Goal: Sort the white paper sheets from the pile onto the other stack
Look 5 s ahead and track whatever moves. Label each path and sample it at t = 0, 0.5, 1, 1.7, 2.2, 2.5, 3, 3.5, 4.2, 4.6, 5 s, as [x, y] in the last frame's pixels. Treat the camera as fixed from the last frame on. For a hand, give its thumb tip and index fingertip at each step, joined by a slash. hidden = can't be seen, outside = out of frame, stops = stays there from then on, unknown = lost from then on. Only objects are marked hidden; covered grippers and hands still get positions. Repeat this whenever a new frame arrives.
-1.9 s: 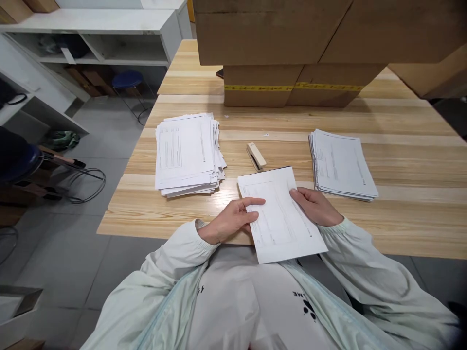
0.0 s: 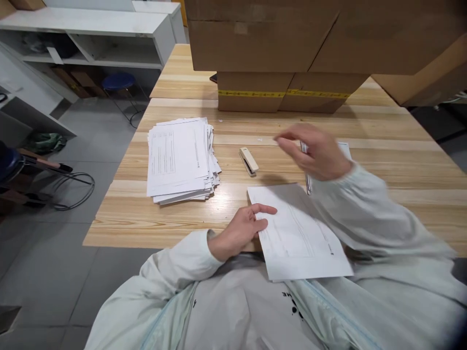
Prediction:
white printed paper sheets: [298, 231] [316, 157] [333, 169] stops
white printed paper sheets: [179, 154] [179, 154] [179, 154] [179, 154] [176, 151] [173, 154] [173, 154] [174, 155] [197, 173] [244, 202] [247, 202]
left hand: [269, 220]/[275, 210] [246, 193]/[251, 180] [194, 181]/[191, 173] [197, 178]/[192, 166] [194, 172]/[193, 168] [166, 158]/[167, 164] [171, 165]/[179, 157] [195, 179]/[192, 165] [218, 207]/[223, 201] [199, 179]/[212, 168] [214, 181]/[227, 181]
right hand: [278, 142]/[274, 147] [342, 180]/[343, 197] [343, 173]/[342, 163] [202, 178]/[210, 171] [201, 173]/[210, 170] [203, 180]/[205, 161] [206, 175]/[203, 168] [202, 169]/[200, 168] [210, 165]/[216, 169] [261, 197]/[260, 194] [267, 191]/[263, 192]

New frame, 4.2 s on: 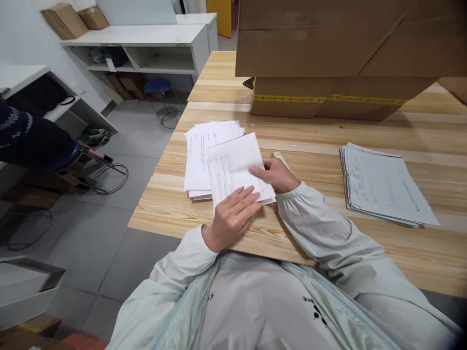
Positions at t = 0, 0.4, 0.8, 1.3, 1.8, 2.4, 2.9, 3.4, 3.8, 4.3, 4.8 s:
white printed paper sheets: [238, 173] [286, 207] [286, 208] [296, 199] [297, 199] [300, 200] [302, 198] [301, 198] [312, 225] [315, 213] [316, 208]
left hand: [256, 208]/[260, 203] [242, 179]/[250, 169] [253, 183]/[264, 184] [246, 178]/[258, 175] [278, 194]/[288, 193] [284, 193]/[277, 183] [287, 195]/[280, 187] [278, 191]/[278, 186] [301, 227]/[303, 219] [303, 224]/[313, 214] [298, 216]/[304, 204]
right hand: [249, 166]/[251, 171] [302, 203]/[299, 201] [306, 198]/[299, 199] [321, 190]/[324, 207] [310, 205]/[313, 195] [302, 202]/[309, 198] [306, 202]/[309, 201] [304, 204]/[307, 200] [331, 208]/[329, 225] [329, 199]/[333, 216] [345, 156]/[338, 162]

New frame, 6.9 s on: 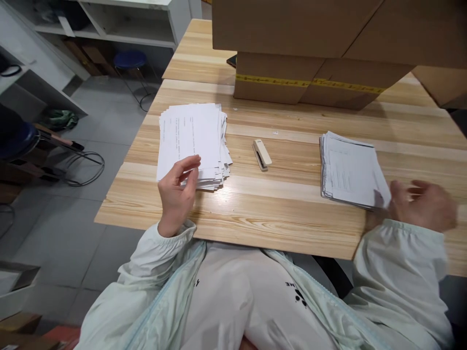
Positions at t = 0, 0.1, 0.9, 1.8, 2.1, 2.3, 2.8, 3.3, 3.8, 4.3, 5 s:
white printed paper sheets: [189, 140] [189, 140] [186, 141] [180, 133] [182, 133] [182, 132] [182, 134] [228, 140] [246, 179] [260, 180] [272, 182]
left hand: [199, 171]/[198, 157] [201, 171]/[202, 161] [192, 157]/[195, 161] [207, 148]/[200, 154] [206, 148]/[201, 153] [204, 147]/[200, 150] [197, 144]/[197, 150] [153, 135]/[168, 132] [222, 169]/[229, 161] [213, 161]/[224, 158] [235, 184]/[247, 185]
right hand: [396, 183]/[402, 183] [398, 178]/[412, 173] [222, 165]/[221, 166] [203, 153]/[203, 150] [203, 152]/[203, 150] [203, 150]/[206, 149] [200, 142]/[209, 155] [245, 165]/[243, 164] [281, 189]/[276, 191] unknown

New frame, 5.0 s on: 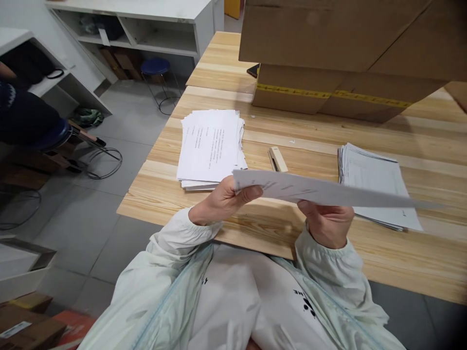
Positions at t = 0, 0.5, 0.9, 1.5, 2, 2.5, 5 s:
white printed paper sheets: [296, 189] [296, 196] [300, 196] [318, 223] [307, 208] [304, 209] [382, 185]
left hand: [262, 188]/[269, 190] [273, 193]/[268, 190] [277, 197]/[276, 193] [296, 219]/[304, 206] [283, 205]/[294, 198] [280, 202]/[290, 195] [247, 184]/[250, 176]
right hand: [295, 198]/[302, 194] [283, 201]/[290, 197] [296, 205]/[298, 200] [340, 210]/[342, 225] [323, 192]/[328, 206] [298, 158]/[294, 154] [413, 193]/[411, 196]

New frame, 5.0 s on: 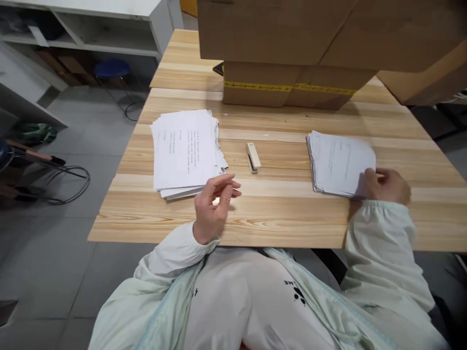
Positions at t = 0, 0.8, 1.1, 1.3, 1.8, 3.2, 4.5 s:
left hand: [227, 185]/[229, 176] [204, 193]/[198, 163] [202, 191]/[197, 166] [201, 192]/[197, 168] [200, 189]/[196, 168] [179, 173]/[190, 170] [201, 186]/[199, 177]
right hand: [367, 168]/[366, 171] [217, 178]/[213, 172] [215, 181]/[212, 180] [215, 182]/[211, 182] [215, 181]/[212, 182] [216, 175]/[205, 168] [213, 176]/[207, 170]

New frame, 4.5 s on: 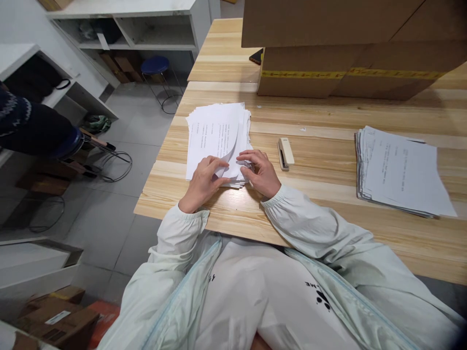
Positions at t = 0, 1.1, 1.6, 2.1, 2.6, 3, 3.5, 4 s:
white printed paper sheets: [215, 141] [215, 140] [268, 180] [303, 177] [298, 177] [310, 188] [313, 189] [314, 182]
left hand: [229, 177]/[228, 168] [228, 176]/[227, 175] [222, 162]/[233, 157] [240, 160]/[249, 158] [265, 165]/[279, 172] [299, 192]/[294, 184] [302, 190]/[292, 186] [301, 183]/[290, 179]
right hand: [243, 168]/[237, 161] [222, 145]/[234, 154] [284, 189]/[284, 182] [345, 171]/[338, 192] [315, 185]/[333, 167] [311, 188]/[324, 189] [309, 190]/[321, 189] [310, 188]/[322, 183]

